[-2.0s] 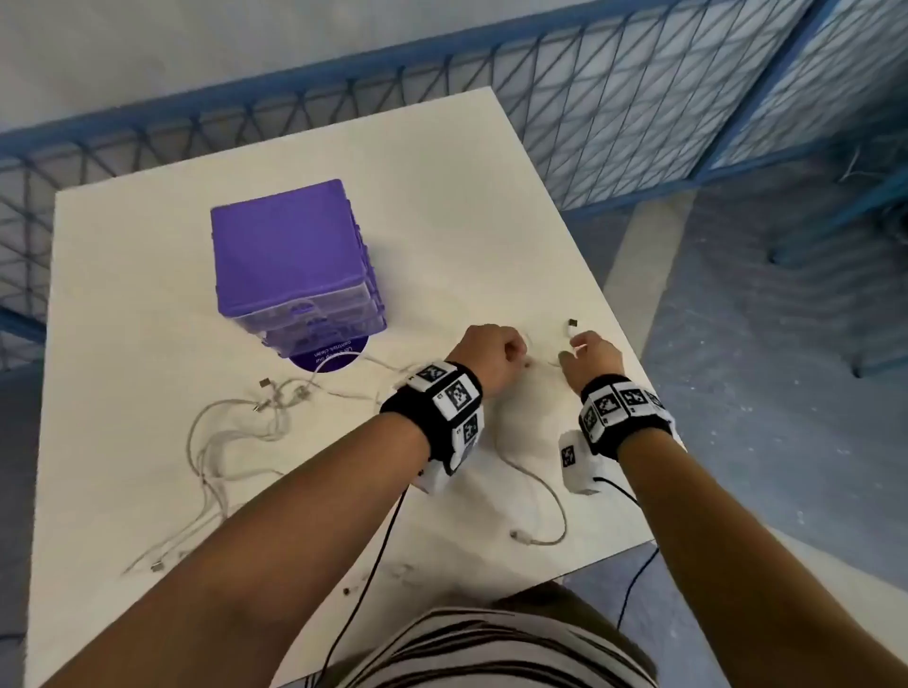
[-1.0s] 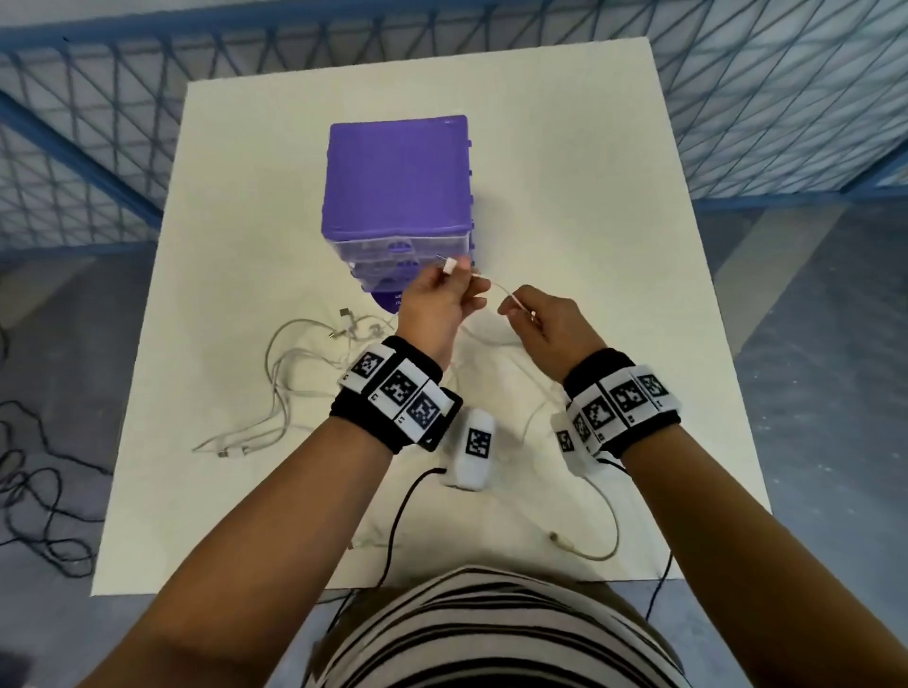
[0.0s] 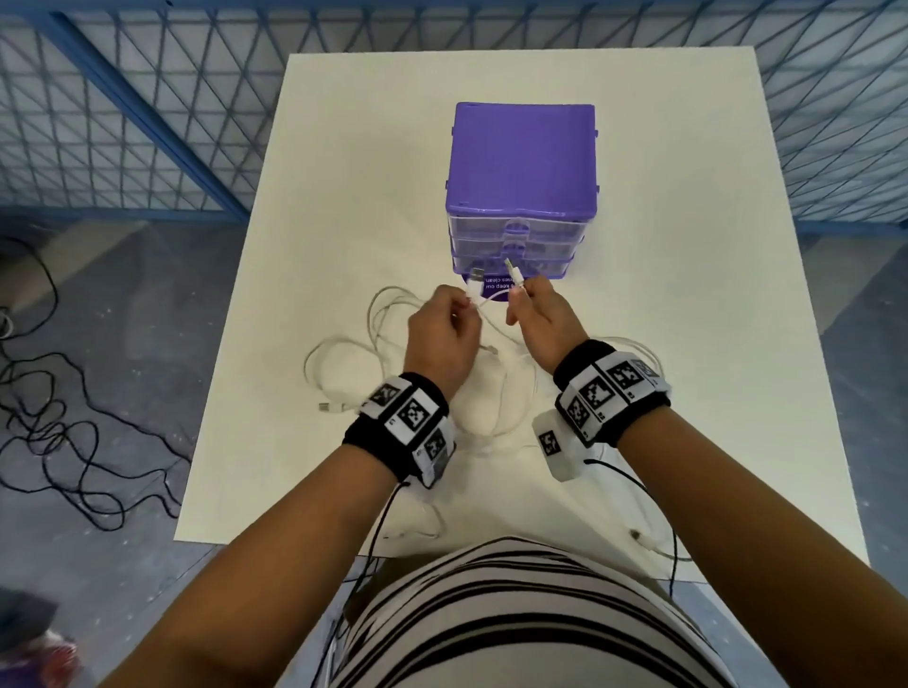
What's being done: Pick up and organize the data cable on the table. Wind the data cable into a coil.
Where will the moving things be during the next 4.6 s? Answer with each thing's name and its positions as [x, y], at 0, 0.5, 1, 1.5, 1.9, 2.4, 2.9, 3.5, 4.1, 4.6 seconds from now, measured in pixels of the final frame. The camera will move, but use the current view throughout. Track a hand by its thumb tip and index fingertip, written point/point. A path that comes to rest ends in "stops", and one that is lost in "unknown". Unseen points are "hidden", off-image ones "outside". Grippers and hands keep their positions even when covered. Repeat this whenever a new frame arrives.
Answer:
bunch of white USB cables: [490, 348] [503, 360] [520, 352] [512, 362] [494, 363] [474, 364] [493, 357] [493, 364] [476, 310] [493, 304]
left hand: [468, 303]/[466, 300] [496, 394]/[518, 361] [504, 319]/[512, 317] [505, 331]/[516, 316] [455, 355]/[454, 346] [393, 387]/[397, 384] [493, 311]/[479, 309] [509, 291]/[522, 292] [425, 245]/[442, 265] [331, 253]/[324, 266]
right hand: [515, 288]/[514, 300] [538, 294]/[530, 310] [559, 297]/[546, 308] [495, 300]/[500, 299] [501, 301]/[497, 319] [529, 283]/[519, 299] [505, 288]/[493, 291] [483, 310]/[466, 306] [472, 318]/[474, 304] [529, 319]/[526, 312]

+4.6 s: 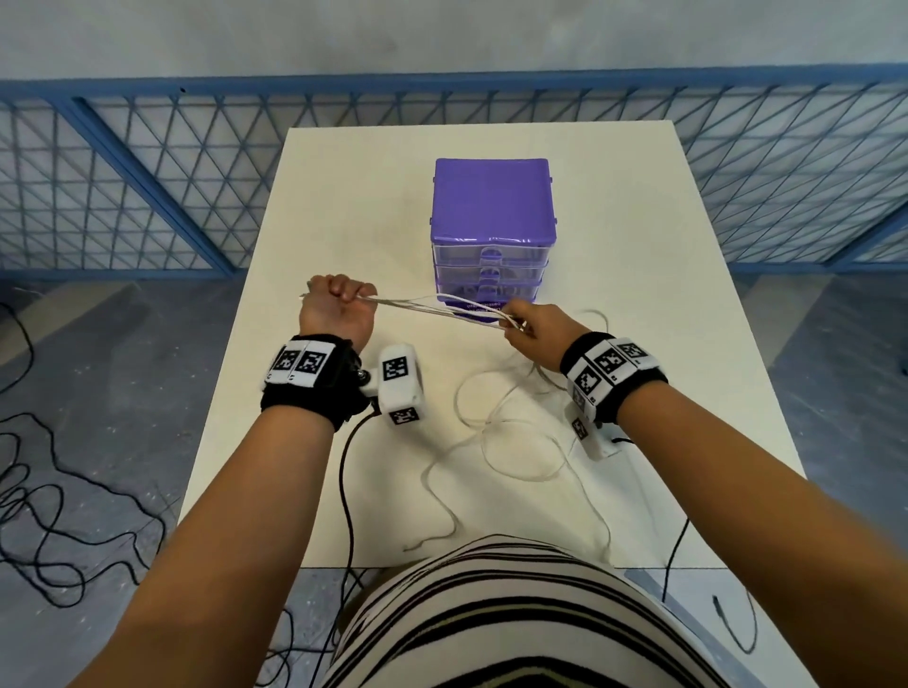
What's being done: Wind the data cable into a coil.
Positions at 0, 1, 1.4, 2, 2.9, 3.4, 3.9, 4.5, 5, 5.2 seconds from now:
bunch of white USB cables: [475, 315] [501, 296] [508, 304] [506, 233] [523, 259] [535, 271] [535, 257] [531, 220] [503, 187] [503, 209]
left hand: [332, 277]/[328, 285] [486, 294]/[483, 294] [505, 313]/[504, 275] [448, 254]/[437, 269] [496, 226]/[469, 250] [528, 259]/[510, 273] [487, 257]/[485, 291] [477, 242]/[482, 267] [461, 227]/[468, 252] [474, 219]/[481, 250]
right hand: [507, 325]/[504, 322] [518, 315]/[517, 315] [527, 307]/[514, 304] [581, 308]/[579, 323] [573, 319]/[574, 328] [530, 285]/[536, 231] [601, 275]/[591, 259] [591, 220]/[584, 214] [566, 186]/[564, 197] [548, 222]/[527, 177]

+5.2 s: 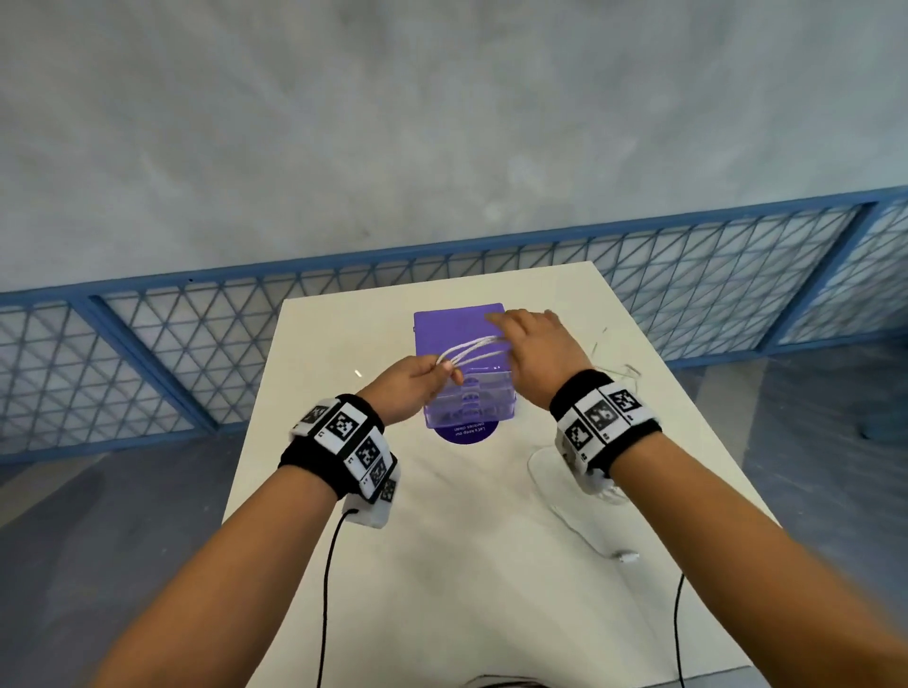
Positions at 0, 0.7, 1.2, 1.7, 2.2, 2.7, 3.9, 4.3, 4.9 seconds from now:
bunch of white USB cables: [475, 349] [484, 367] [487, 344] [495, 338] [507, 329] [511, 333] [510, 342] [513, 328] [498, 319]
left hand: [454, 359]/[463, 382] [484, 365]/[491, 373] [463, 333]/[487, 339] [485, 340]/[477, 335] [481, 327]/[474, 333] [497, 319]/[507, 317] [491, 339]/[482, 323] [509, 333]/[512, 347] [498, 303]/[510, 329]
right hand: [511, 354]/[490, 323] [501, 370]/[491, 351] [506, 344]/[492, 334] [509, 334]/[509, 336] [528, 315]/[518, 325] [533, 316]/[524, 331] [530, 330]/[518, 343] [520, 326]/[513, 337] [509, 332]/[510, 354]

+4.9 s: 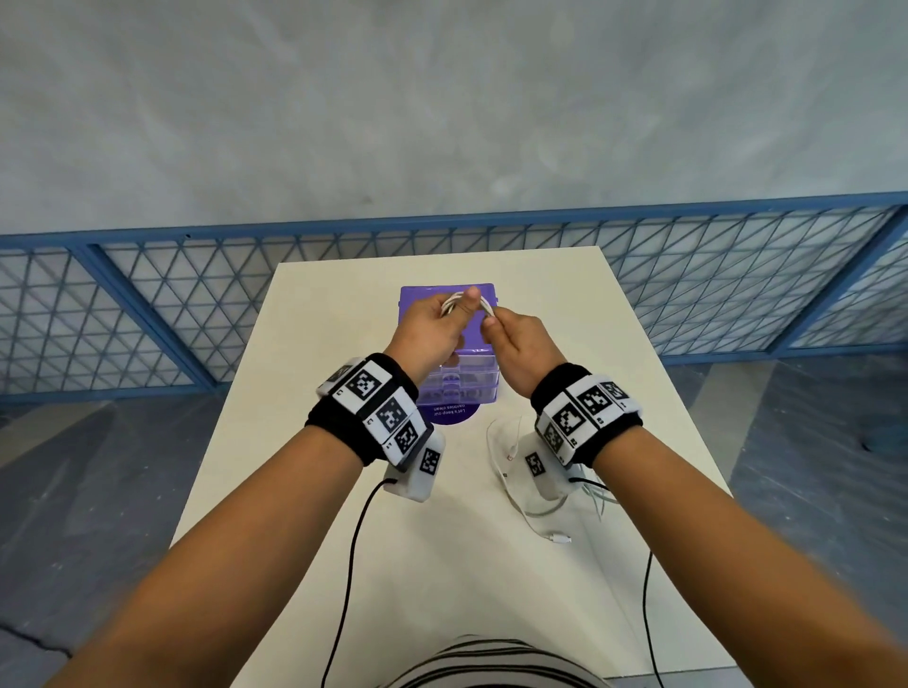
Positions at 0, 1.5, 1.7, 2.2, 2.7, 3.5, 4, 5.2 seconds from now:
bunch of white USB cables: [471, 301] [446, 366] [459, 357] [450, 339] [450, 327] [428, 346] [448, 383] [425, 340]
left hand: [472, 284]/[483, 312] [460, 315]/[473, 358] [493, 356]/[485, 370] [455, 319]/[480, 343] [454, 309]/[481, 316] [441, 320]/[448, 339] [473, 367]/[481, 374] [399, 302]/[422, 301]
right hand: [482, 316]/[481, 339] [455, 346]/[462, 332] [457, 354]/[474, 350] [486, 336]/[485, 361] [469, 335]/[466, 365] [449, 391]/[448, 387] [443, 349]/[468, 357] [438, 391]/[438, 412]

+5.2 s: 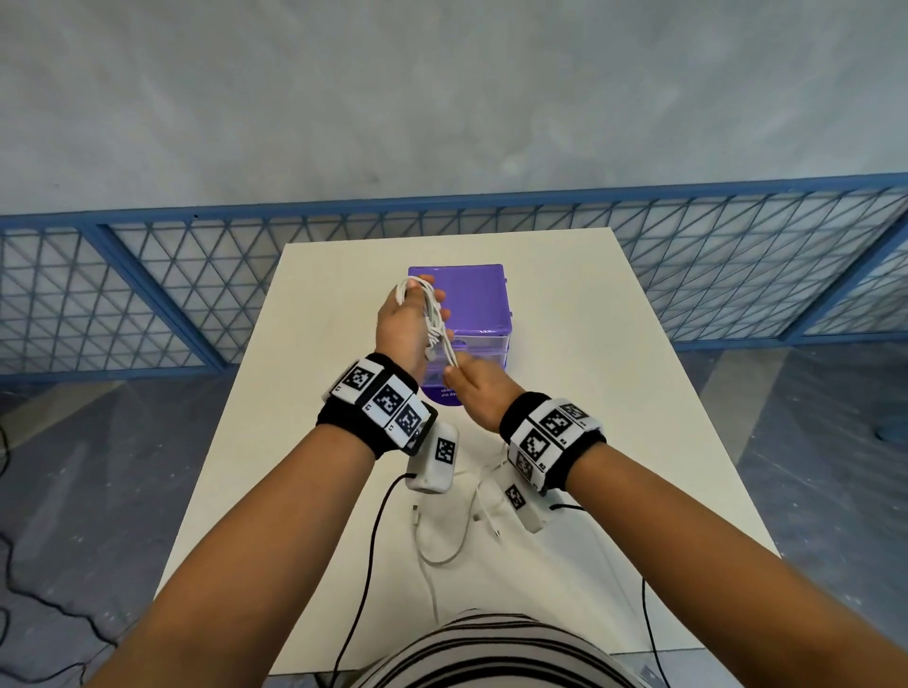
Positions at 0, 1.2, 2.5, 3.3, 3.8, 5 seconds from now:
bunch of white USB cables: [433, 319] [460, 346] [438, 317] [450, 350] [457, 325] [447, 306]
left hand: [407, 280]/[430, 279] [454, 365]/[485, 348] [458, 297]/[459, 307] [471, 328]/[488, 330] [462, 342]/[474, 332] [463, 329]/[467, 283]
right hand: [446, 370]/[445, 392] [490, 317]/[490, 337] [451, 350]/[450, 349] [474, 322]/[487, 325] [481, 311]/[489, 326] [469, 305]/[466, 336]

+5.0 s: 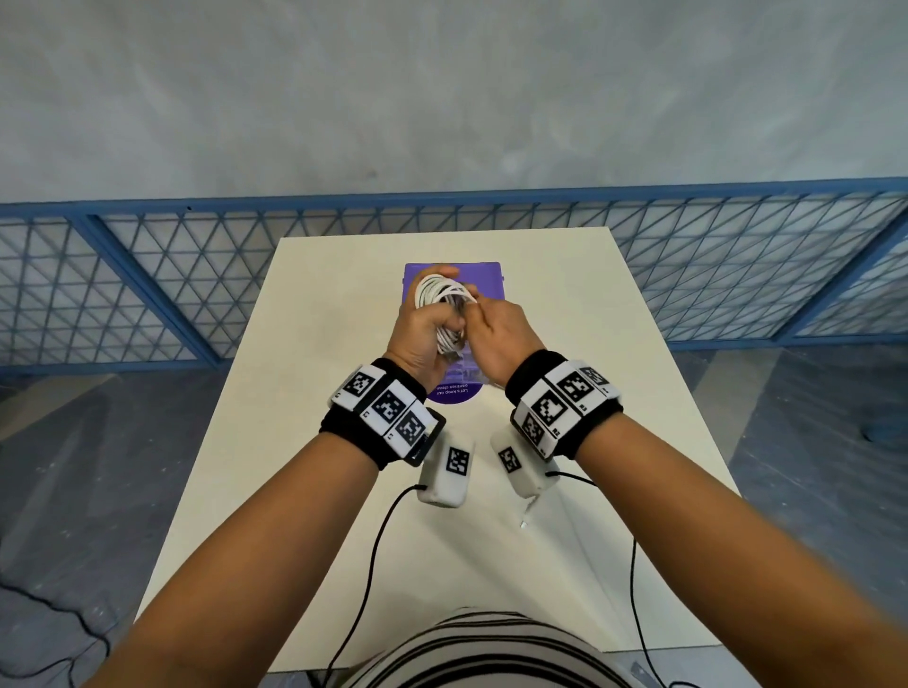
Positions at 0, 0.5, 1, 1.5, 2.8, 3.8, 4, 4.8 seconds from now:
bunch of white USB cables: [444, 305] [431, 303] [429, 308] [422, 310] [451, 334] [456, 326] [470, 330] [473, 350]
left hand: [460, 328]/[465, 282] [454, 301]/[444, 282] [442, 306]/[435, 286] [451, 283]/[440, 293] [456, 347]/[471, 310] [477, 315]/[471, 301] [459, 298]/[480, 294] [446, 309]/[491, 324]
right hand: [467, 304]/[464, 335] [449, 322]/[455, 353] [451, 336]/[457, 370] [447, 337]/[439, 339] [476, 308]/[478, 330] [453, 382]/[440, 364] [454, 376]/[452, 362] [455, 383]/[466, 332]

